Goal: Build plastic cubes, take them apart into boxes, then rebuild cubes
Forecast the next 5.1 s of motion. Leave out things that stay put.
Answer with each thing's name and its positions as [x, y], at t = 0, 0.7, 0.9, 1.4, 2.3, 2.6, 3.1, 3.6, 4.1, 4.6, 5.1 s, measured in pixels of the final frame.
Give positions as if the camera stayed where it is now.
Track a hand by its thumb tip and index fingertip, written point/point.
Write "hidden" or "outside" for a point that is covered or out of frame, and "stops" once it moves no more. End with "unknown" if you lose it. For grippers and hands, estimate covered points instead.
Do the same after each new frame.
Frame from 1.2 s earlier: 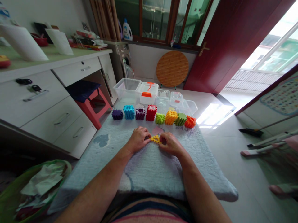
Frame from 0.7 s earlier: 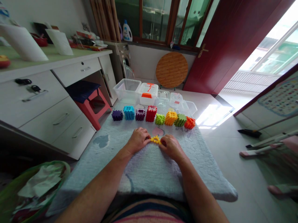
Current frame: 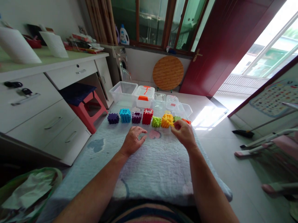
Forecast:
yellow triangular plastic piece: [170, 123] [169, 116] stops
dark purple triangular plastic piece: hidden hidden [136, 147] [135, 145] [139, 143] [137, 142] [112, 114] stops
left hand: [145, 135]/[147, 133] [143, 134]/[145, 133] [141, 131]/[143, 130] [133, 151]/[133, 143] [134, 146]/[135, 145] [133, 146]/[132, 146] [111, 120]/[109, 120] [111, 117]/[110, 117] [128, 129]/[128, 128] [145, 141]/[146, 141] [142, 134]/[142, 135]
right hand: [172, 127]/[174, 128] [173, 119]/[173, 120] [167, 125]/[166, 126] [152, 142]/[151, 144] [153, 143]/[151, 144] [153, 143]/[152, 145] [153, 143]/[151, 145] [153, 143]/[152, 145] [153, 143]/[152, 145] stops

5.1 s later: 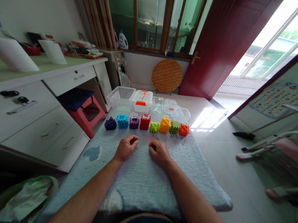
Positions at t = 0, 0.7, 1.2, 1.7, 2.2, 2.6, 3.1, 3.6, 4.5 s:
small clear square tub: [183, 116] [183, 114] [183, 114] [187, 111] [170, 134] [157, 145] [157, 146] [156, 146] [152, 148]
stack of orange plastic pieces: [184, 128] [184, 128] [184, 128] [184, 128] [184, 128] [184, 128] [184, 128] [183, 128] [154, 145]
left hand: [139, 141]/[139, 141] [138, 141]/[139, 142] [136, 137]/[136, 137] [136, 138]/[136, 138] [138, 138]/[137, 139] [151, 166]/[145, 132] [156, 161]/[146, 130] [155, 160]/[148, 130] [155, 162]/[147, 133]
right hand: [152, 148]/[149, 150] [184, 121]/[184, 117] [185, 119]/[184, 115] [189, 116]/[188, 115] [178, 145]/[178, 143] [163, 156]/[165, 147] [183, 133]/[185, 121] [183, 133]/[181, 120] [156, 153]/[152, 145]

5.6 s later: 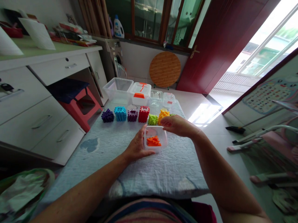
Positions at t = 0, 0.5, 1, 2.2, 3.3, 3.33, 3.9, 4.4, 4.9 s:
small clear square tub: [155, 139] [156, 140] [157, 139] [152, 141] [152, 141] [152, 141] [155, 140] [161, 139] [195, 127]
stack of orange plastic pieces: [154, 142] [154, 143] [153, 142] [150, 144] [152, 144] [152, 144] [153, 143] [157, 141] [187, 128]
stack of orange plastic pieces: hidden [181, 124] [179, 124] [152, 137] [151, 138] [151, 138] [153, 139] [157, 138] [187, 125]
left hand: [154, 153]/[146, 125] [152, 154]/[146, 125] [152, 154]/[146, 125] [153, 155]/[146, 125] [154, 155]/[146, 125] [153, 154]/[146, 125] [154, 153]/[145, 124] [153, 153]/[146, 125] [144, 139]/[145, 130]
right hand: [163, 130]/[160, 129] [181, 129]/[180, 118] [180, 129]/[180, 125] [156, 147]/[153, 139] [154, 134]/[151, 135] [154, 135]/[151, 136] [168, 136]/[165, 135] [169, 146]/[167, 149] [200, 135]/[198, 134]

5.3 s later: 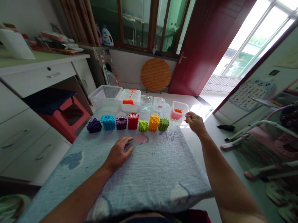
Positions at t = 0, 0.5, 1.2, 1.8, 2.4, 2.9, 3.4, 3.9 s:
small clear square tub: [179, 111] [172, 114] stops
stack of orange plastic pieces: [177, 114] [170, 116] stops
stack of orange plastic pieces: [178, 111] [171, 113] stops
clear box with pink latches: [159, 106] [159, 106] [159, 106] [159, 106] [159, 106] [159, 105] [159, 104] [159, 92]
clear lid with pink handle: [159, 102] [159, 102] [159, 102] [159, 102] [159, 102] [159, 101] [159, 100] [162, 88]
left hand: [133, 147]/[134, 140] [131, 144]/[132, 139] [132, 145]/[133, 140] [132, 143]/[133, 139] [131, 144]/[133, 140] [131, 144]/[133, 138] [129, 138]/[132, 136] [130, 138]/[132, 137]
right hand: [187, 117]/[185, 118] [178, 117]/[176, 118] [179, 119]/[175, 118] [181, 117]/[176, 115] [163, 107]/[162, 103] [161, 107]/[159, 102] [161, 105]/[158, 102] [168, 93]/[166, 91]

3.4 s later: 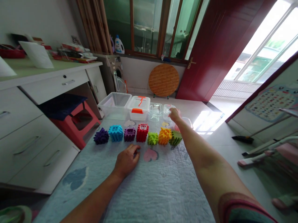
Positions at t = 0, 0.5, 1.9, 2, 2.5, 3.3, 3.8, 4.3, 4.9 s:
clear box with pink latches: [169, 113] [173, 103] [149, 177] [150, 177] [150, 176] [150, 176] [148, 179] [148, 177] [148, 173]
clear lid with pink handle: [169, 109] [176, 98] [149, 170] [150, 170] [149, 172] [151, 174] [149, 180] [153, 182] [191, 185]
left hand: [138, 153]/[140, 151] [138, 154]/[141, 152] [137, 166]/[136, 159] [136, 165]/[137, 159] [134, 166]/[137, 156] [131, 165]/[136, 157] [133, 178]/[134, 150] [144, 194]/[136, 151] [135, 186]/[135, 150]
right hand: [171, 114]/[169, 111] [183, 105]/[181, 102] [162, 164]/[162, 161] [162, 164]/[161, 160] [164, 163]/[160, 159] [167, 161]/[162, 160] [162, 165]/[161, 160] [164, 166]/[160, 166] [197, 174]/[187, 167]

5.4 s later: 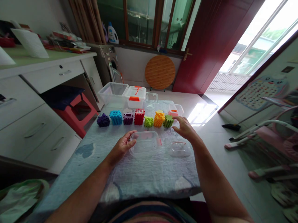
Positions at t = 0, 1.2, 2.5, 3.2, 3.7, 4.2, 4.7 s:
stack of olive green plastic squares: [169, 119] [167, 119] [138, 147] [141, 149] [140, 149] [138, 148] [138, 149]
right hand: [174, 127]/[171, 119] [169, 125]/[166, 119] [140, 151]/[139, 145] [150, 144]/[146, 146] [151, 142]/[146, 140] [167, 128]/[165, 119] [166, 129]/[163, 121]

